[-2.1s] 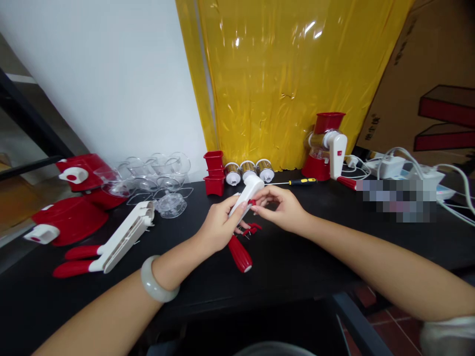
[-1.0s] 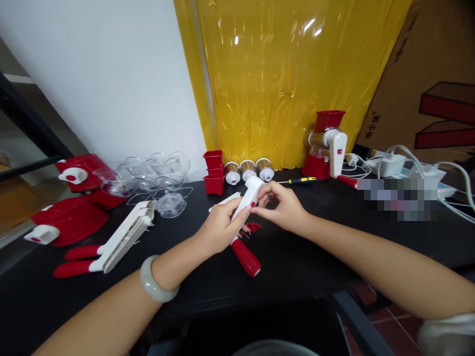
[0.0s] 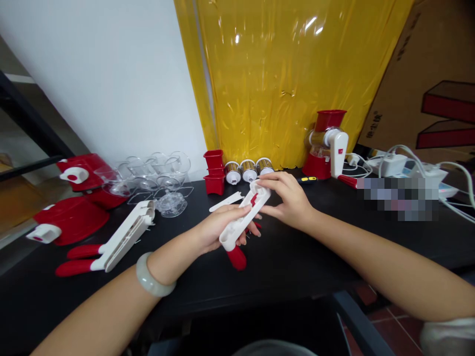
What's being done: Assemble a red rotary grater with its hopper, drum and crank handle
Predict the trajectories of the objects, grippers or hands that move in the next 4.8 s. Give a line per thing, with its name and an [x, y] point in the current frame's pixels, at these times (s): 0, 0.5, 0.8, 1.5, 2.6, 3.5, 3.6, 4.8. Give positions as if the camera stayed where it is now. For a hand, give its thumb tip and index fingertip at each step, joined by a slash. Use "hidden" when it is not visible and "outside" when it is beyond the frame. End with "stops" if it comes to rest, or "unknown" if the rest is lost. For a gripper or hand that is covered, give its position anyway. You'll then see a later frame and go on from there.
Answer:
white crank handle with red grip: [244, 215] [240, 209] [228, 194] [237, 200] [243, 200] [240, 197] [241, 198] [246, 200]
small red latch: [254, 199] [248, 196] [234, 187] hidden [250, 198] [246, 194] [247, 195] hidden
left hand: [253, 205]/[257, 217] [253, 210]/[253, 211] [236, 201]/[231, 200] [238, 208]/[232, 207] [248, 211]/[243, 210] [247, 209]/[249, 206] [248, 209]/[250, 208] [250, 213]/[254, 212]
right hand: [256, 209]/[256, 184] [262, 198]/[260, 177] [256, 209]/[251, 200] [249, 240]/[252, 236] [253, 207]/[259, 212] [256, 205]/[257, 206] [255, 205]/[256, 207] [251, 211]/[252, 208]

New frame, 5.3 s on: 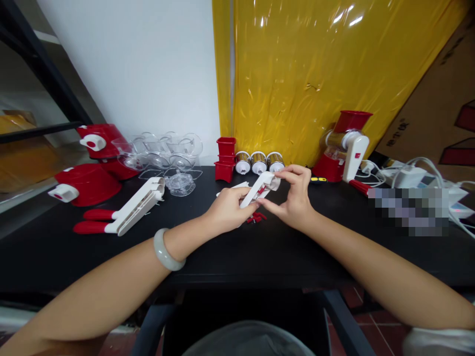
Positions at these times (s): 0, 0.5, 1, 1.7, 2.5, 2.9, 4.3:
white crank handle with red grip: [255, 190] [255, 191] [256, 192] [256, 193] [231, 171] stops
flat white crank cover plate: [237, 187] [237, 187] [237, 187] [237, 187] [237, 187] [236, 189] [260, 170]
small red latch: [263, 192] [266, 193] [266, 193] [251, 181] [237, 170] [233, 170] [231, 172]
left hand: [259, 203]/[261, 200] [262, 207]/[262, 205] [263, 207]/[263, 203] [260, 201]/[266, 190] [233, 180]/[232, 174] [231, 178]/[228, 173] [231, 178]/[231, 177]
right hand: [261, 198]/[275, 174] [261, 201]/[269, 173] [263, 199]/[270, 173] [265, 197]/[273, 174] [258, 200]/[254, 193] [247, 194]/[240, 182] [252, 174]/[252, 171]

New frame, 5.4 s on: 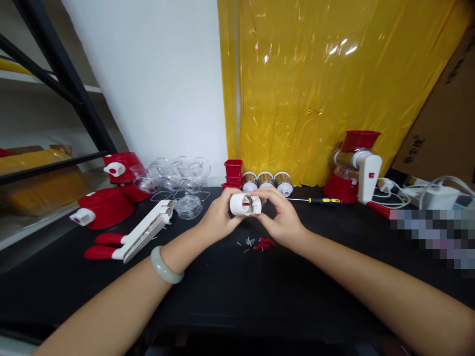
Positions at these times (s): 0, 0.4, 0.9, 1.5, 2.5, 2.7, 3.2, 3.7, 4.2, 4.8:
white crank handle with red grip: [239, 205] [240, 208] [240, 209] [240, 210] [241, 214] [241, 214] [242, 215] [242, 213] [241, 194] [245, 198]
flat white crank cover plate: [257, 205] [255, 208] [255, 209] [254, 210] [253, 215] [254, 214] [254, 215] [249, 206] [245, 199] [247, 202]
small red latch: [246, 204] [246, 206] [247, 208] [247, 209] [247, 214] [248, 213] [249, 215] [247, 212] [234, 183] [240, 188]
left hand: [247, 212]/[244, 196] [248, 215]/[245, 199] [250, 217]/[246, 201] [251, 218]/[246, 200] [254, 222]/[248, 202] [254, 221]/[249, 202] [251, 220]/[248, 203] [260, 225]/[245, 203] [247, 200]/[242, 185] [254, 206]/[247, 191]
right hand: [254, 211]/[249, 197] [253, 214]/[248, 199] [249, 220]/[247, 201] [248, 222]/[246, 202] [249, 223]/[245, 205] [249, 222]/[246, 205] [249, 221]/[247, 207] [246, 225]/[248, 206] [251, 216]/[250, 204] [248, 221]/[250, 214]

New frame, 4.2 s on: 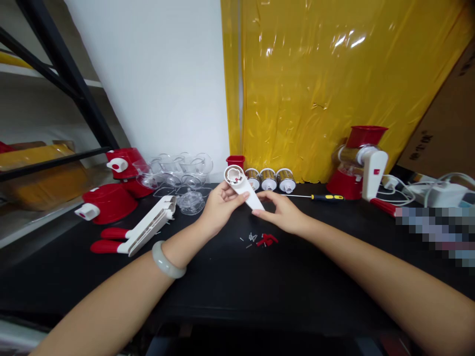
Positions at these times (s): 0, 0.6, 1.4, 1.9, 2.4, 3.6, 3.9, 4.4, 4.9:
white crank handle with red grip: [243, 190] [247, 194] [243, 190] [240, 189] [241, 189] [249, 193] [248, 196] [248, 200] [249, 201]
left hand: [250, 196]/[244, 181] [256, 202]/[249, 187] [252, 195]/[244, 180] [253, 198]/[247, 187] [257, 200]/[249, 189] [252, 202]/[247, 203] [251, 205]/[247, 203] [250, 208]/[247, 206] [252, 211]/[247, 211]
right hand: [253, 211]/[253, 200] [250, 216]/[252, 210] [251, 213]/[252, 207] [254, 210]/[258, 213] [254, 210]/[254, 213] [265, 195]/[259, 177] [264, 201]/[257, 183] [264, 204]/[257, 189] [264, 209]/[258, 194]

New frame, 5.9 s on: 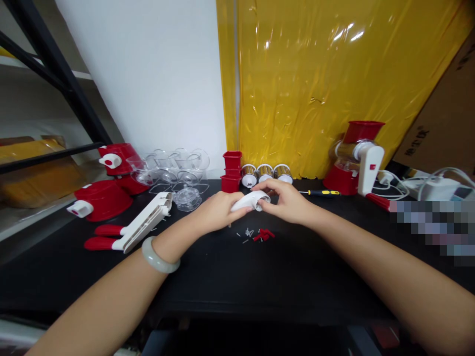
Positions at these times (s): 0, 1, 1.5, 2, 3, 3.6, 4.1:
black and yellow screwdriver: [311, 192] [311, 192] [311, 192] [308, 193] [312, 189] [302, 186] [299, 185]
left hand: [251, 210]/[243, 212] [250, 207]/[250, 200] [247, 210]/[242, 208] [243, 217]/[239, 212] [240, 238]/[239, 236] [240, 220]/[237, 221] [241, 193]/[238, 189]
right hand: [260, 203]/[253, 193] [270, 183]/[268, 175] [289, 183]/[277, 172] [319, 197]/[311, 190] [325, 195]/[320, 189] [316, 190]/[310, 185] [311, 189]/[306, 185]

